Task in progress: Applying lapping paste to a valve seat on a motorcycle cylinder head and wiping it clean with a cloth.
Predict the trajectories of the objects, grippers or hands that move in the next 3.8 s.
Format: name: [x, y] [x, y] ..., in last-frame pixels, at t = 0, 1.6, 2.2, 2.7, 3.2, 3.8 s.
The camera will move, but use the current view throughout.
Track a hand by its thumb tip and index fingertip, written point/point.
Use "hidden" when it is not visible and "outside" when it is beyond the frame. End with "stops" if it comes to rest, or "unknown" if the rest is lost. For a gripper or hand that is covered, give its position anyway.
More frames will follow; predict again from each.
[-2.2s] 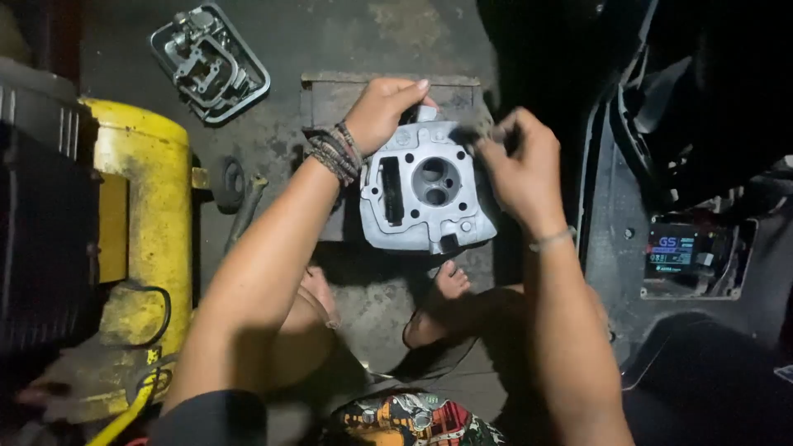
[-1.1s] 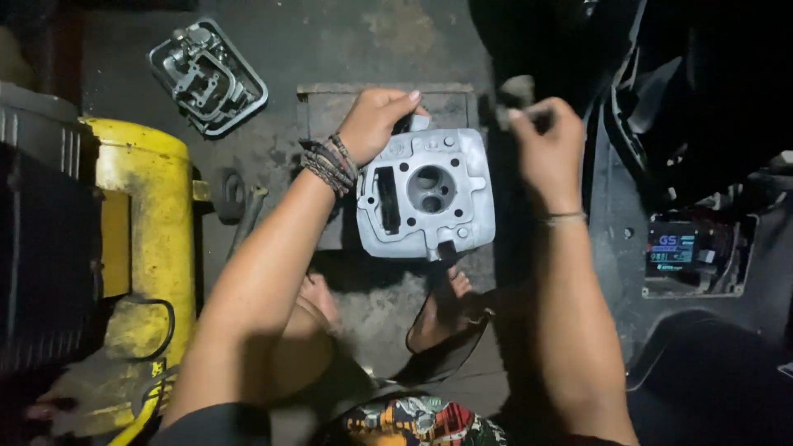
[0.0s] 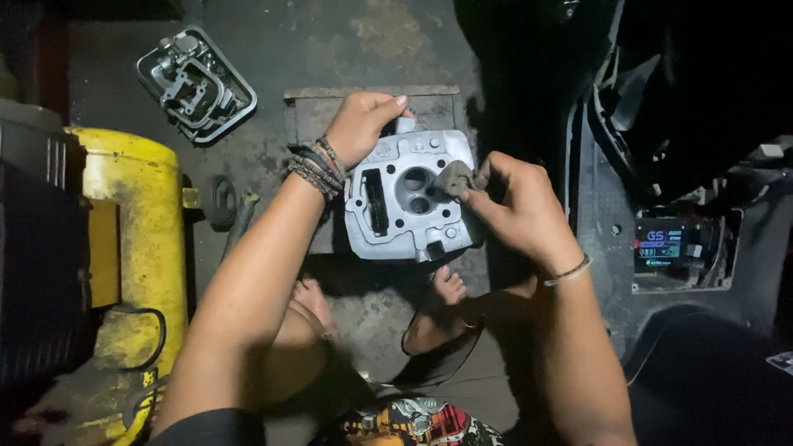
grey-brown cloth rag: [458, 181] [464, 173] [491, 162] [464, 177] [481, 175] [471, 170]
right hand: [472, 196]/[481, 191] [483, 190]/[488, 184] [480, 184]/[482, 175] [483, 191]/[480, 177] [497, 181]/[502, 171] [473, 189]/[473, 166]

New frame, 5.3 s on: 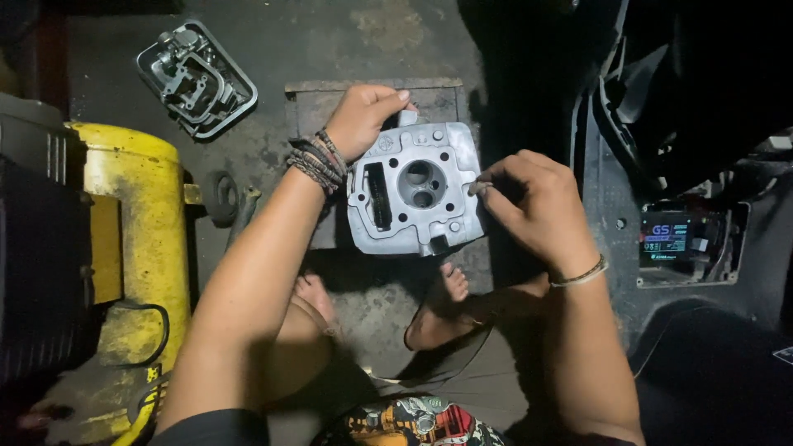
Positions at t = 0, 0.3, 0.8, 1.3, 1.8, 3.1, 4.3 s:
grey-brown cloth rag: [482, 190] [478, 189] [475, 196] [474, 199] [473, 198] [476, 192] [481, 169]
right hand: [490, 191]/[486, 179] [470, 195]/[475, 185] [480, 206]/[477, 191] [479, 200]/[480, 189] [478, 200]/[479, 191] [482, 194]/[476, 185] [472, 171]/[473, 166]

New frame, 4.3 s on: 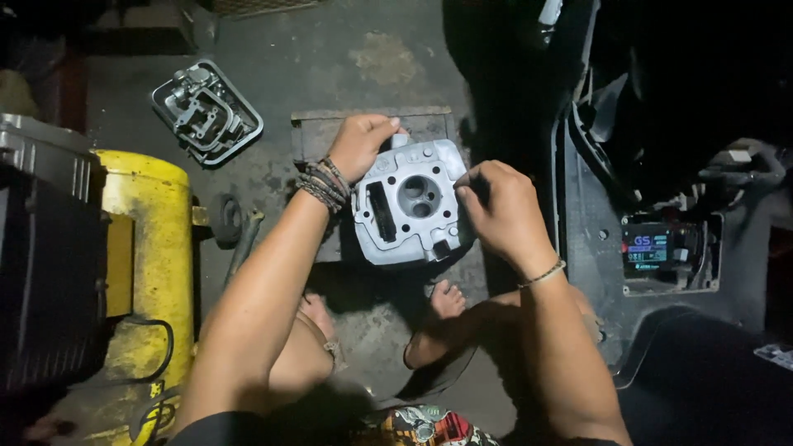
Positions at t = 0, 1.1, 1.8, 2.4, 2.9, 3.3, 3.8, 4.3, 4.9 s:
grey-brown cloth rag: [472, 186] [467, 153] [452, 127] [455, 140] [471, 159] [462, 134] [459, 142] [455, 154] [460, 148]
right hand: [464, 188]/[465, 183] [456, 161]/[459, 155] [441, 139]/[451, 138] [444, 151]/[449, 146] [459, 165]/[461, 160] [451, 151]/[454, 144] [448, 154]/[456, 152] [452, 160]/[456, 159] [452, 160]/[458, 159]

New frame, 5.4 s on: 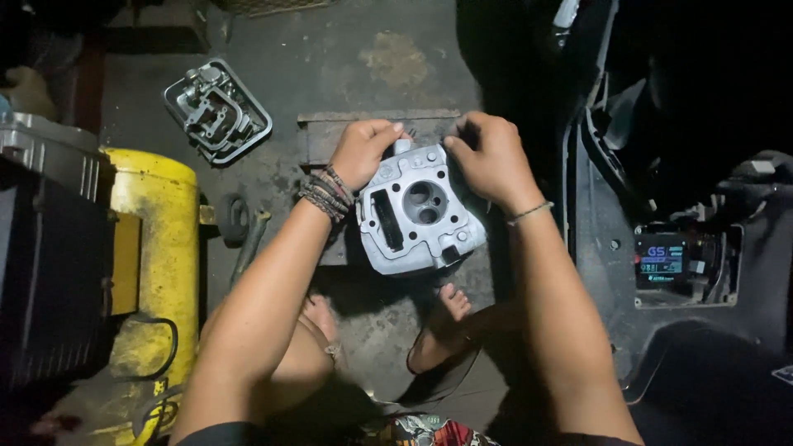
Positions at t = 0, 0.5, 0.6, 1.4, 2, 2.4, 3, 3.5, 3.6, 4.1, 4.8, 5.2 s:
silver motorcycle cylinder head: [418, 209] [426, 215] [422, 213] [425, 214] [421, 211] [419, 212] [461, 290] outside outside outside [472, 331] [468, 233]
grey-brown cloth rag: [460, 131] [469, 134] [479, 145] [461, 131] [461, 138] [466, 135] [474, 149] [557, 135] [566, 136] [512, 162] [480, 160] [488, 154]
left hand: [402, 128]/[409, 141] [404, 130]/[409, 143] [403, 130]/[409, 144] [403, 128]/[409, 142] [401, 130]/[407, 142] [403, 129]/[408, 143] [395, 135]/[403, 146] [402, 104]/[404, 108] [406, 117]/[405, 119] [375, 169]/[365, 154] [445, 286]/[391, 195] [438, 285]/[422, 183]
right hand: [451, 146]/[455, 145] [455, 143]/[457, 138] [459, 156]/[459, 149] [446, 140]/[454, 130] [439, 144]/[443, 141] [440, 141]/[446, 142] [448, 155]/[451, 160] [551, 124]/[556, 108] [559, 122]/[567, 105] [543, 129]/[544, 111] [506, 134]/[472, 126] [503, 130]/[485, 120]

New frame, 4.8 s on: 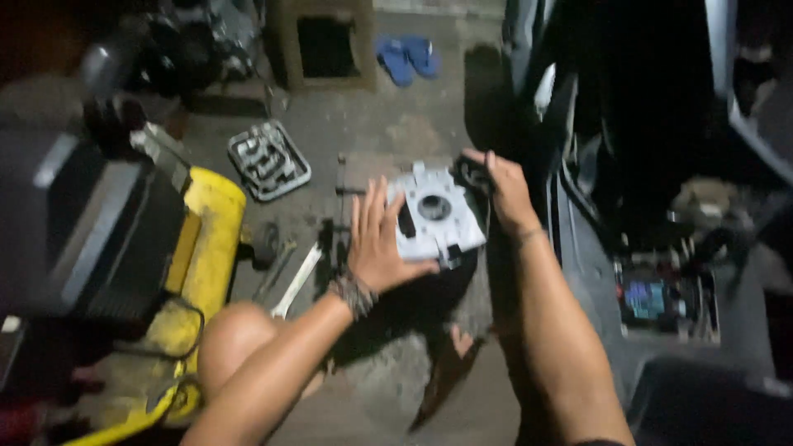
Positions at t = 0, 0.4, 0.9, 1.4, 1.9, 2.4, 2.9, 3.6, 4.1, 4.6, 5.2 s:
silver motorcycle cylinder head: [432, 216] [440, 177] [445, 176] [438, 191] [441, 163] [422, 172] [424, 177] [422, 179] [419, 181] [421, 182] [426, 178]
grey-brown cloth rag: [472, 176] [480, 175] [497, 158] [496, 174] [493, 206] [509, 223] [486, 230] [484, 233] [474, 237] [472, 241] [483, 233]
left hand: [440, 270]/[401, 191] [434, 267]/[424, 182] [414, 239]/[363, 172] [383, 192]/[368, 168] [366, 131]/[393, 122] [407, 259]/[373, 159] [411, 250]/[375, 161] [413, 252]/[378, 161] stops
right hand: [490, 155]/[467, 151] [490, 155]/[478, 150] [526, 137]/[499, 130] [525, 158]/[497, 149] [521, 182]/[502, 173] [513, 257]/[529, 214] [430, 284]/[457, 240] [424, 282]/[457, 238] [404, 282]/[440, 236] [396, 285]/[431, 238] [417, 278]/[455, 233]

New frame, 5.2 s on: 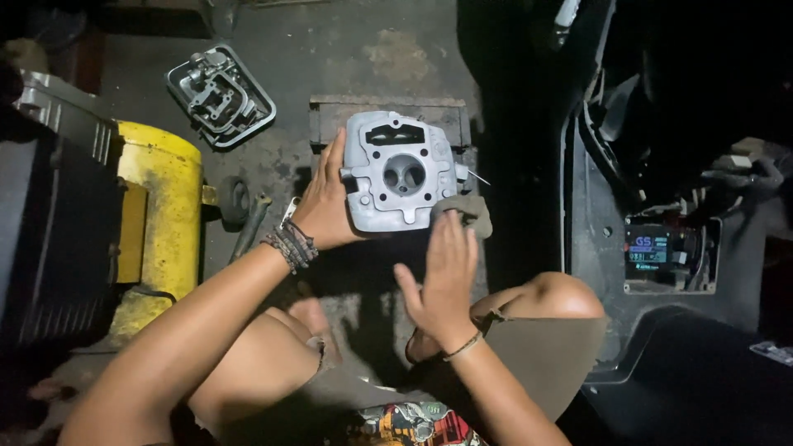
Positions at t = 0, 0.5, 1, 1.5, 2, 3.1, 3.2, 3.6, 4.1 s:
grey-brown cloth rag: [465, 214] [460, 217] [451, 222] [439, 229] [430, 236] [385, 229] [383, 234] [369, 221] [370, 222]
left hand: [390, 230]/[341, 123] [393, 229]/[346, 124] [388, 228]/[343, 126] [386, 217]/[344, 124] [374, 207]/[347, 129] [352, 185]/[343, 131] [344, 185]/[341, 131] [349, 188]/[344, 133] [350, 188]/[345, 131]
right hand: [393, 266]/[434, 217] [381, 274]/[424, 218] [367, 283]/[401, 229] [339, 292]/[366, 235] [333, 296]/[343, 226] [318, 281]/[321, 212] [327, 292]/[329, 222] [318, 285]/[326, 215] [320, 287]/[330, 216]

